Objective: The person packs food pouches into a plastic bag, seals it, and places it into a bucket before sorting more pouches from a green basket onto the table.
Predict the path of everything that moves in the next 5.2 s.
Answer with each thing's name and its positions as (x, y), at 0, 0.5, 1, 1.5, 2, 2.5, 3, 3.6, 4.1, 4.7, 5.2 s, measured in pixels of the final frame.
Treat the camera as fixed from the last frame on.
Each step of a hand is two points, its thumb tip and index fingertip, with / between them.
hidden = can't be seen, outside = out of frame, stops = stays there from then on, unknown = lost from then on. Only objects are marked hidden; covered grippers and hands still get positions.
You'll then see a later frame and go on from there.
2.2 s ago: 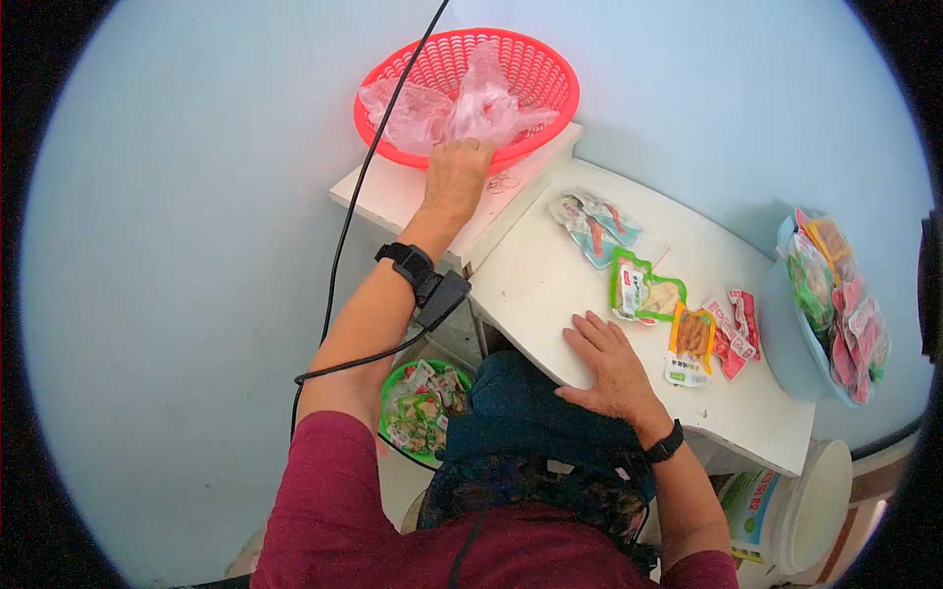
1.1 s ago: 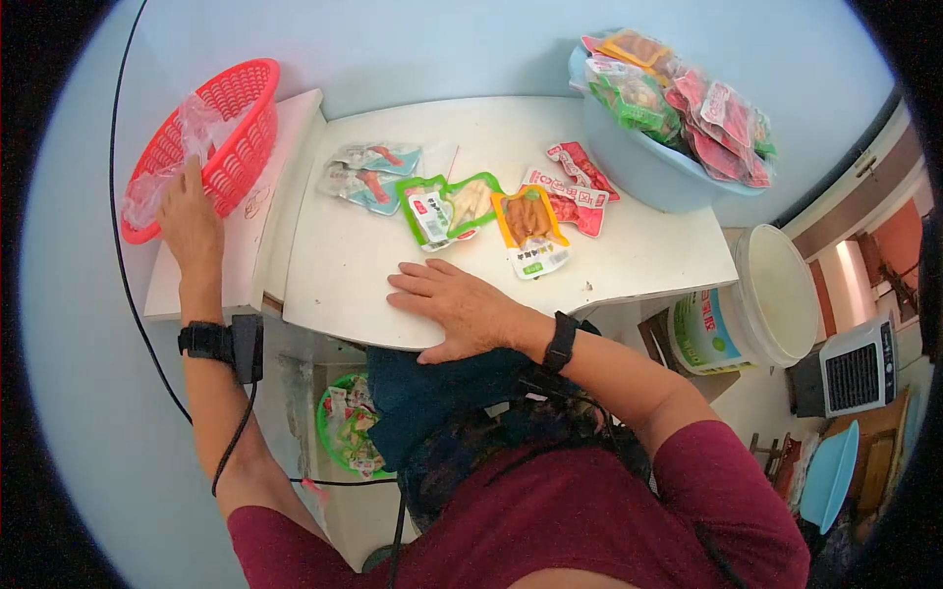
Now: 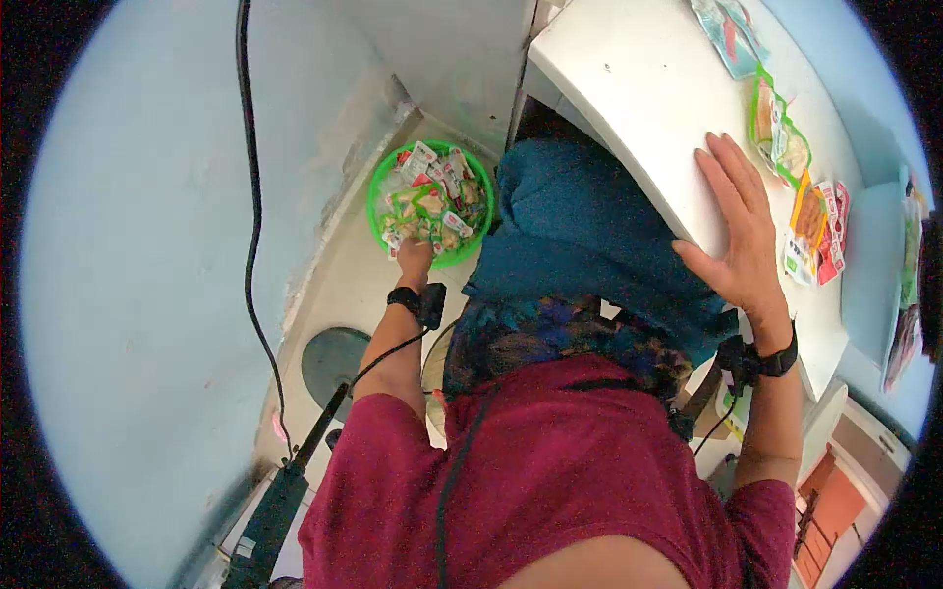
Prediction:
bunch of dark-green-edged food pouches: hidden hidden hidden hidden (438, 216) (440, 217) (442, 219) (428, 214) (552, 183) (721, 86) (709, 83)
left hand: (424, 242)/(417, 238) (443, 266)/(432, 246) (446, 238)/(448, 208) (447, 233)/(447, 231) (452, 202)/(453, 200) (464, 195)/(465, 195) (451, 205)/(452, 203) (414, 205)/(408, 205) (519, 184)/(516, 174) (719, 56)/(699, 45) (395, 167)/(403, 168)
right hand: (688, 240)/(704, 152) (681, 236)/(699, 149) (679, 234)/(700, 149) (680, 230)/(701, 150) (680, 224)/(697, 147) (688, 233)/(694, 149) (691, 245)/(700, 143) (697, 242)/(717, 153) (700, 247)/(731, 169) (698, 248)/(732, 170) (690, 243)/(709, 154)

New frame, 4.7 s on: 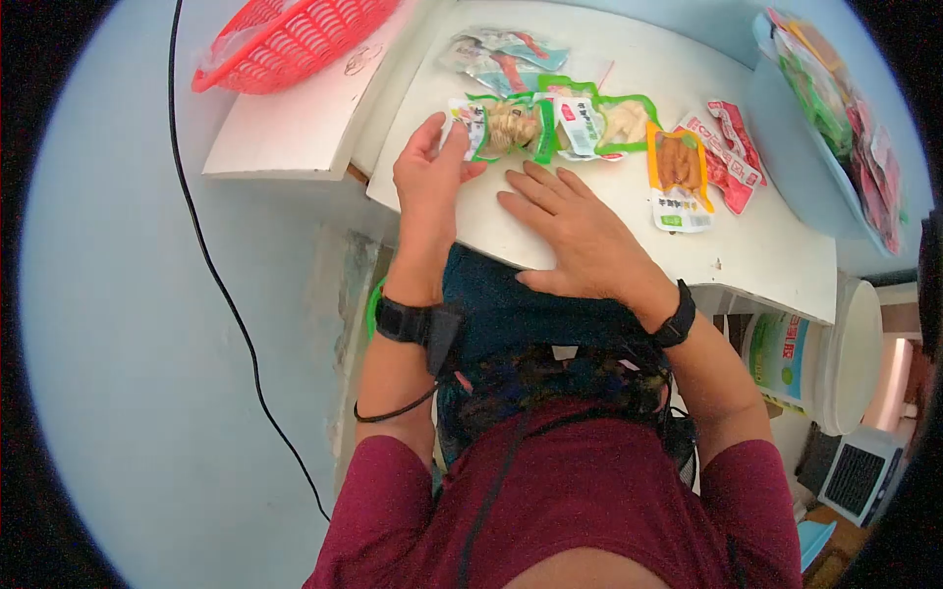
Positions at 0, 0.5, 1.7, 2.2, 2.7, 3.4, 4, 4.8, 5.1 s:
bunch of light-green pouches with pale food: hidden hidden (415, 321) (425, 321) (419, 331) (395, 320) (374, 268) (637, 146) (628, 148)
left hand: (454, 122)/(454, 119) (353, 299)/(360, 297) (413, 331)/(395, 316) (426, 328)/(411, 312) (423, 328)/(414, 328) (386, 326)/(382, 333) (353, 283)/(348, 254) (437, 200)/(428, 175) (347, 283)/(349, 274)
right hand: (531, 268)/(511, 195) (530, 267)/(490, 196) (525, 267)/(497, 191) (521, 269)/(496, 189) (521, 267)/(496, 189) (527, 267)/(498, 187) (535, 266)/(546, 228) (612, 215)/(623, 194) (493, 246)/(487, 196)

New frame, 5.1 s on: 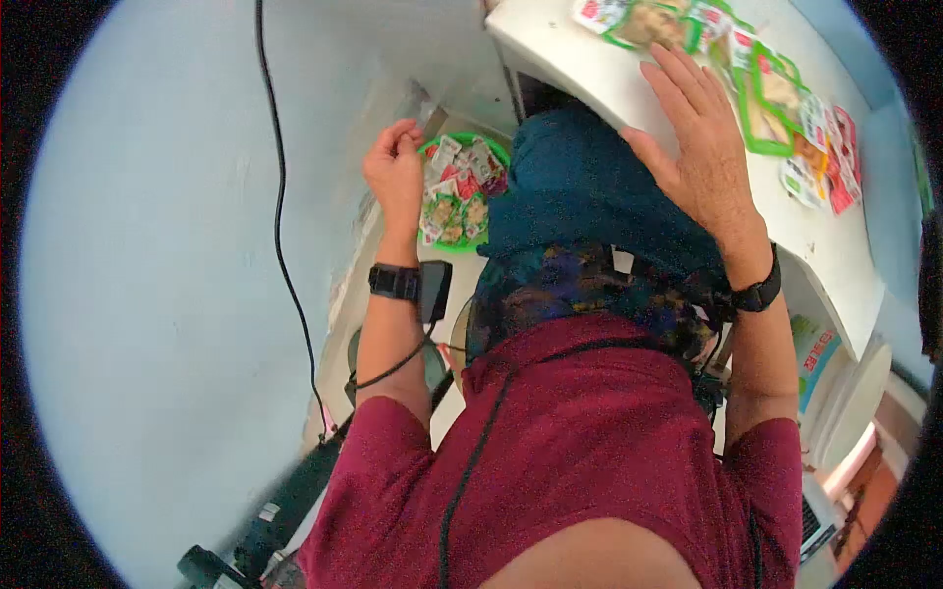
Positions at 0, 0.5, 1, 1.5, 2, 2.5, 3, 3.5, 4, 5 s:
bunch of three green-and-white food pouches: hidden (452, 216) (452, 216) (446, 215) (453, 215) (458, 223) (462, 225) (472, 225) (481, 222) (495, 223)
left hand: (407, 132)/(411, 122) (424, 236)/(420, 240) (437, 251)/(438, 254) (448, 231)/(431, 217) (455, 228)/(439, 206) (460, 231)/(446, 226) (462, 226)/(447, 223) (477, 236)/(466, 243) (483, 227)/(483, 234) (500, 231)/(497, 196)
right hand: (636, 128)/(653, 70) (628, 125)/(624, 63) stops

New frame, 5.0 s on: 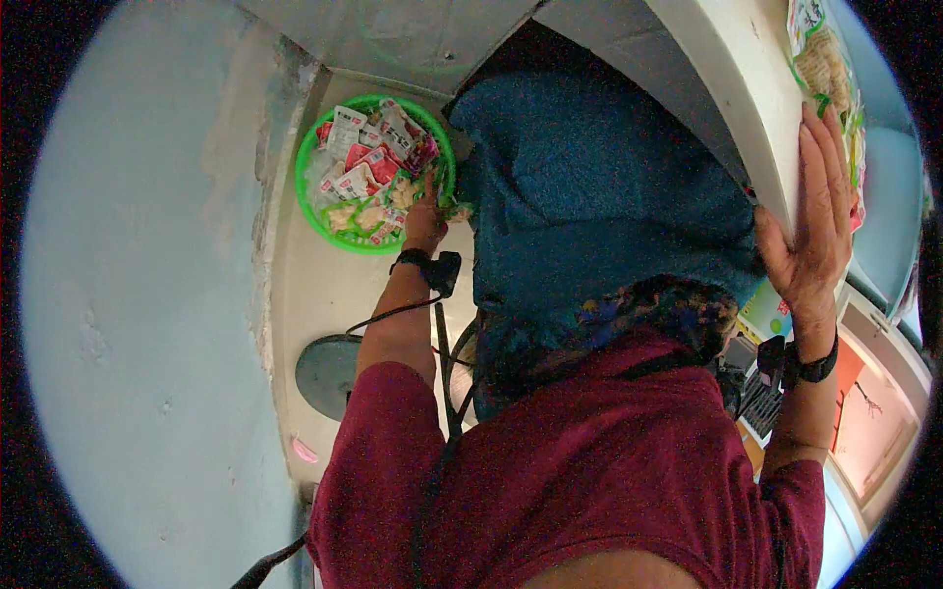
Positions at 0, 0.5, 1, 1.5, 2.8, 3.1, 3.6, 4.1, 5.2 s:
bunch of three green-and-white food pouches: (432, 206) (433, 185) (406, 201) (367, 193) (624, 237) (826, 115) hidden hidden (864, 102)
left hand: (438, 214)/(427, 172) (446, 189)/(436, 172) (410, 210)/(404, 191) (371, 228)/(365, 217) (649, 404)/(595, 280) (871, 261)/(877, 165) unknown
right hand: (772, 193)/(801, 121) (775, 189)/(805, 118) (776, 197)/(809, 128) (783, 202)/(822, 140) (797, 275)/(853, 224) (832, 328)/(867, 303) (867, 291)/(881, 288) (858, 271)/(868, 267) (853, 262)/(864, 260)

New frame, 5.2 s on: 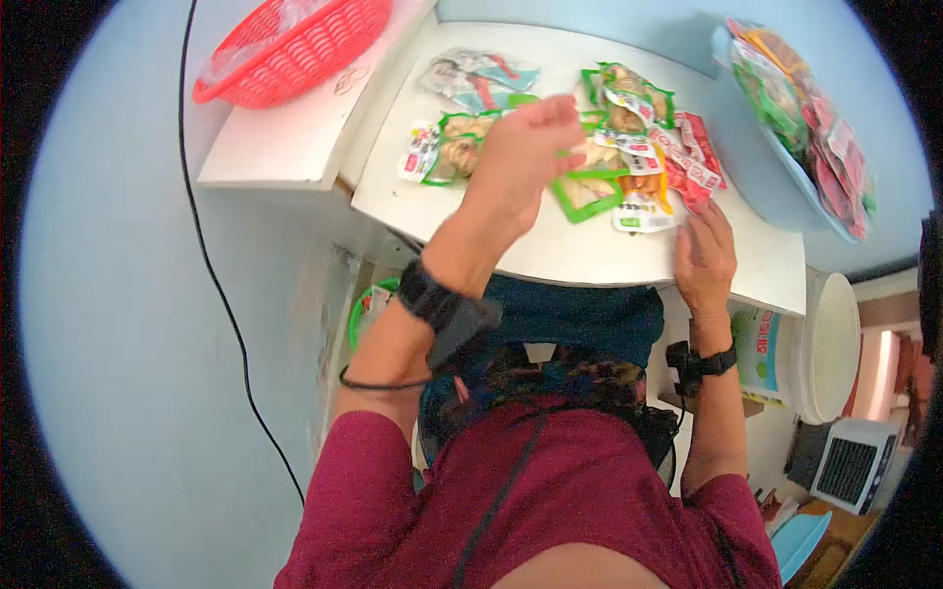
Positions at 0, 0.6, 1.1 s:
left hand: (581, 123)/(575, 107) (323, 329)/(325, 322) (358, 379)/(358, 375)
right hand: (685, 231)/(692, 219) (696, 224)/(700, 207) (673, 206)/(674, 182)

